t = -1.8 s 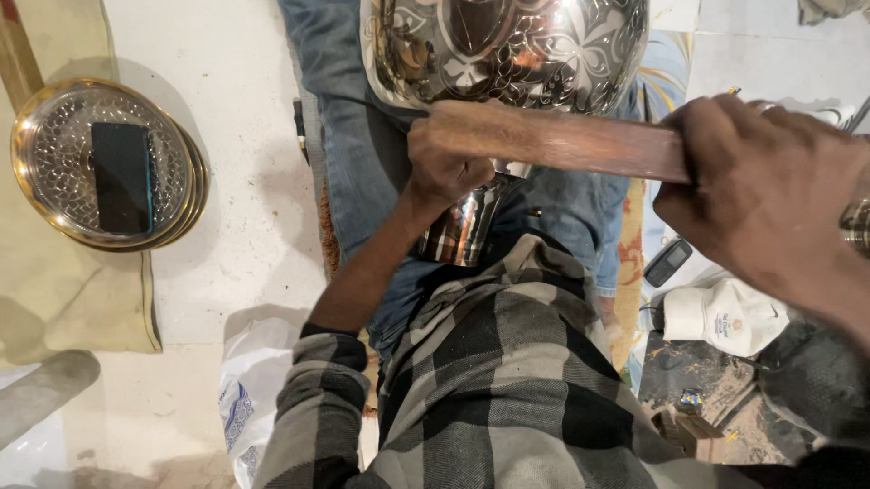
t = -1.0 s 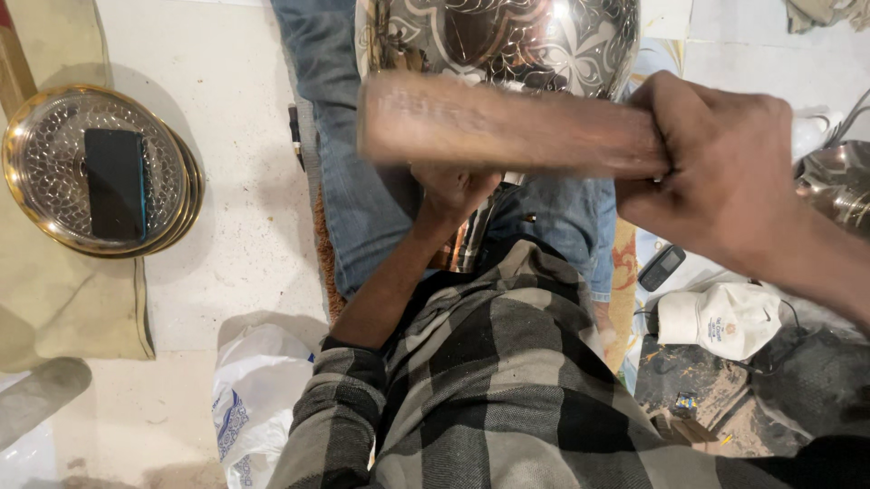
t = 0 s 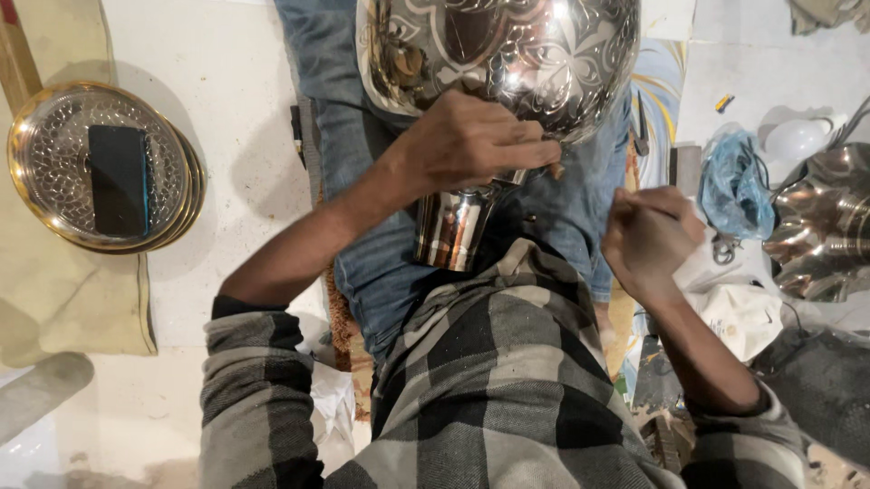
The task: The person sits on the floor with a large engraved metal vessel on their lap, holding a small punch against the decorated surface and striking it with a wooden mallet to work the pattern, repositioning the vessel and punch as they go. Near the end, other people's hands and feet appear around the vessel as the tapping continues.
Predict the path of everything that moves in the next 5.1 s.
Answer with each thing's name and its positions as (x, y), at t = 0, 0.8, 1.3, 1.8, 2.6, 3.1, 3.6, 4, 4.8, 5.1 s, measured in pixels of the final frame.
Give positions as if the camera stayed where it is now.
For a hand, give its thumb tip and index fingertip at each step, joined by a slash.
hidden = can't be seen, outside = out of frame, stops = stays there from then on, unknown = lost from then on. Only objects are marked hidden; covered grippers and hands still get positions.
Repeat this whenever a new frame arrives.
wooden mallet stick: (659, 215) (620, 159) (588, 155) (567, 192) (547, 106) (550, 113) (593, 151) (717, 270) (628, 144) (661, 171)
small metal punch: (555, 167) hidden hidden hidden (483, 112) (506, 129) (528, 145) (545, 158) (554, 120) (550, 122)
left hand: (538, 142)/(561, 155) (512, 166)/(504, 140) (512, 154)/(500, 119) (520, 155)/(514, 132) (469, 129)/(475, 90) (480, 141)/(491, 106) (485, 174)/(538, 120) (522, 116)/(550, 143) (502, 86)/(546, 107) (496, 90)/(544, 107)
right hand: (618, 190)/(629, 209) (663, 183)/(676, 163) (656, 175)/(660, 141) (606, 186)/(646, 164) (563, 176)/(578, 143) (625, 176)/(638, 137) (624, 205)/(647, 182) (605, 201)/(637, 212) (566, 197)/(585, 184) (612, 203)/(633, 182)

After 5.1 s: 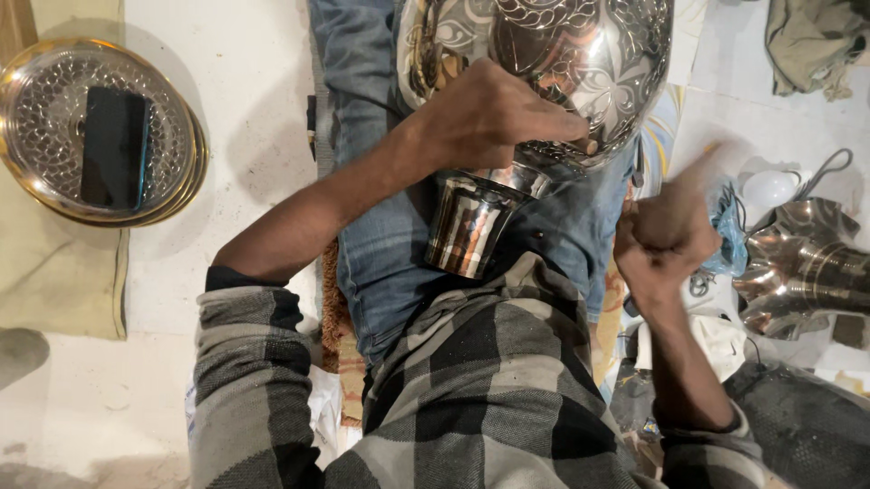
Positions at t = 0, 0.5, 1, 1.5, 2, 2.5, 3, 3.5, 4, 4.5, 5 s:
wooden mallet stick: (680, 201) (647, 156) (593, 142) (560, 124) (555, 148) (661, 208) (612, 195) (687, 206) (623, 188) (609, 164) (548, 148)
small metal punch: (587, 143) (578, 123) hidden hidden hidden (561, 158) (569, 156) (578, 155) hidden hidden hidden
left hand: (539, 105)/(584, 128) (532, 116)/(574, 122) (502, 148)/(523, 122) (505, 158)/(496, 141) (505, 156)/(500, 131) (538, 130)/(560, 142) (536, 130)/(561, 149) (539, 116)/(574, 137) (520, 112)/(562, 136) (511, 135)/(525, 129) (498, 155)/(498, 136)
right hand: (629, 226)/(651, 209) (634, 190)/(660, 187) (671, 197)/(695, 178) (664, 176)/(687, 130) (656, 183)/(672, 140) (656, 217)/(675, 196) (616, 225)/(642, 224) (610, 218)/(622, 223) (638, 227)/(666, 221) (658, 215)/(682, 194) (641, 176)/(669, 142)

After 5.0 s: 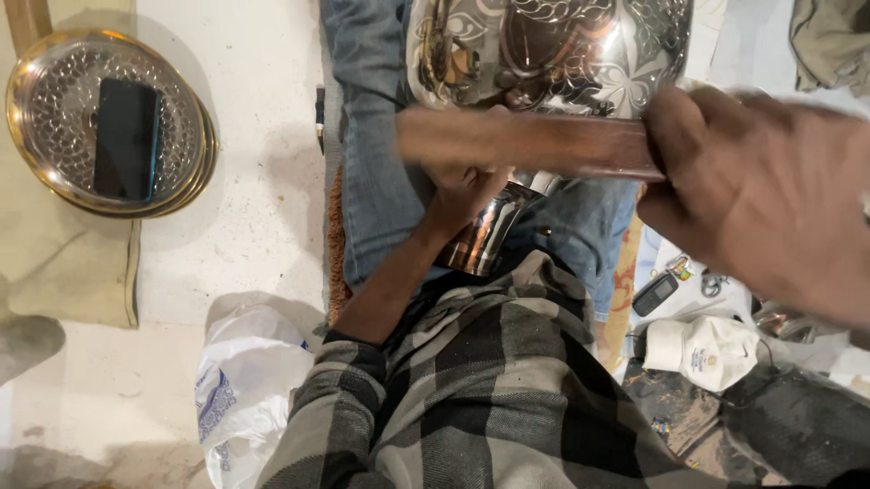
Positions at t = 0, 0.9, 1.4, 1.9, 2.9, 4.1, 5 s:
wooden mallet stick: (557, 145) (470, 282) (459, 297) (503, 318) (602, 235) (642, 179) (722, 262)
small metal punch: hidden (428, 173) (448, 189) (496, 218) (598, 146) hidden (658, 192)
large engraved metal vessel: (546, 57) (547, 37) (551, 45) (561, 59) (554, 94) stops
left hand: (507, 151)/(507, 132) (464, 166)/(411, 162) (479, 190)/(449, 174) (548, 289)/(528, 234) (603, 151)/(620, 144) (608, 183)/(605, 149) (642, 163)/(647, 182)
right hand: (654, 175)/(683, 141) (512, 293)/(520, 273) (510, 303)/(509, 272) (543, 327)/(547, 287) (557, 262)/(568, 256) (717, 198)/(754, 181) (662, 263)/(684, 254)

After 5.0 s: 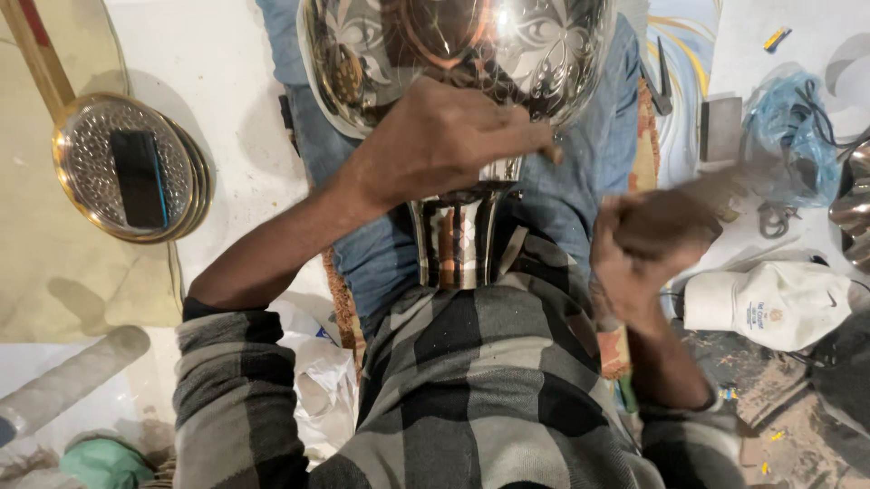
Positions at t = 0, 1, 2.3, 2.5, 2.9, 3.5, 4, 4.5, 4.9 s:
wooden mallet stick: (677, 215) (636, 215) (578, 108) (700, 98) (602, 167) (604, 160) (676, 209) (615, 172) (574, 156)
small metal punch: (551, 151) (544, 152) (484, 133) (493, 133) (509, 135) (534, 137) (536, 150) (521, 153) hidden
left hand: (522, 123)/(539, 141) (524, 128)/(540, 133) (444, 126)/(476, 109) (454, 120)/(486, 115) (492, 125)/(518, 130) (478, 107)/(527, 120) (496, 120)/(540, 139) (475, 115)/(526, 138) (465, 113)/(491, 123)
right hand: (607, 224)/(631, 211) (589, 211)/(609, 211) (537, 202)/(560, 191) (585, 196)/(595, 177) (602, 214)/(627, 177) (533, 232)/(550, 218) (569, 200)/(587, 207) (576, 205)/(594, 207) (586, 209)/(609, 183)

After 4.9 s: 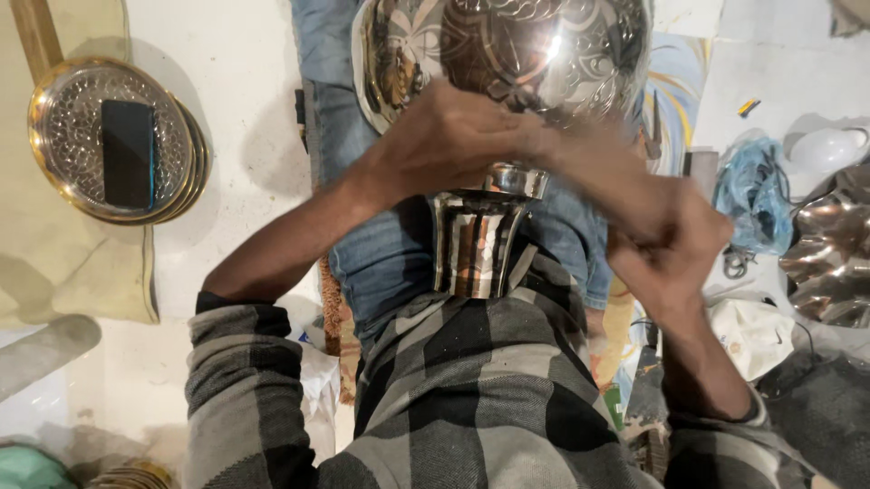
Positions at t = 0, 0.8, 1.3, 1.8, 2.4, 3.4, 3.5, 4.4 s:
wooden mallet stick: (612, 179) (518, 171) (622, 133) (731, 179) (590, 200) (619, 232) (617, 240) (707, 144)
small metal punch: hidden hidden (520, 98) (549, 159) hidden (564, 181) (564, 179) hidden
left hand: (521, 127)/(546, 139) (492, 177)/(486, 139) (494, 111)/(530, 96) (525, 132)/(551, 139) (526, 133)/(584, 163) (539, 144)/(569, 167) (529, 141)/(570, 166) (501, 138)/(520, 129)
right hand: (617, 229)/(644, 206) (644, 194)/(668, 185) (542, 216)/(562, 205) (605, 202)/(615, 211) (554, 229)/(574, 225) (583, 213)/(589, 238) (575, 224)/(581, 248) (632, 220)/(645, 196)

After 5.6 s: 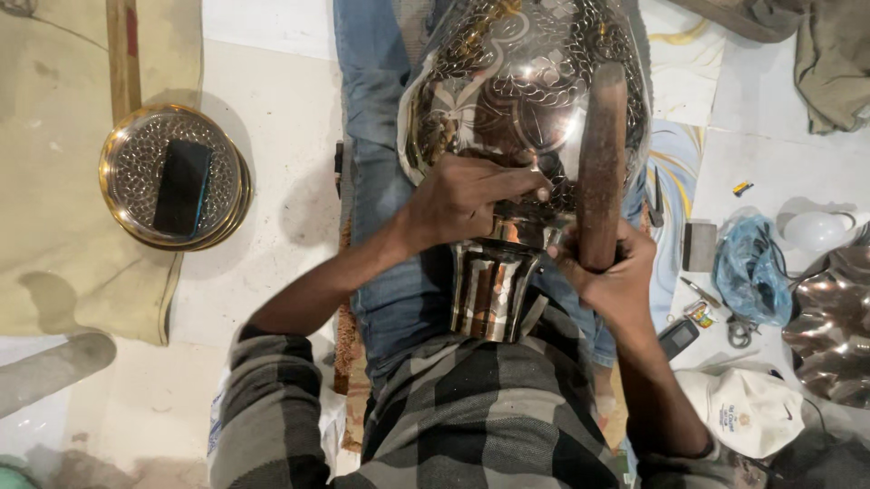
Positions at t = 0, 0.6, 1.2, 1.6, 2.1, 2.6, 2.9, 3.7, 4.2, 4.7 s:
wooden mallet stick: (601, 170) (603, 206) (606, 268) (599, 275) (629, 296) (605, 284) (651, 257) (622, 198) (614, 233) (659, 316)
small metal punch: (541, 193) (547, 204) (562, 235) (588, 195) (570, 230) (565, 233) hidden hidden (561, 207) (567, 220)
left hand: (514, 186)/(542, 185) (531, 204)/(547, 193) (538, 203)/(567, 227) (532, 194)/(584, 206) (543, 212)/(572, 226) (538, 215)/(572, 230) (543, 214)/(569, 219) (503, 159)/(513, 141) (542, 190)/(570, 197) (555, 222)/(536, 212)
right hand: (554, 253)/(572, 241) (555, 267)/(571, 259) (584, 276)/(603, 265) (553, 271)/(561, 272) (566, 268)/(582, 270) (565, 274)/(575, 283) (604, 264)/(610, 271) (546, 257)/(561, 252) (539, 283)/(556, 279) (567, 267)/(593, 267)

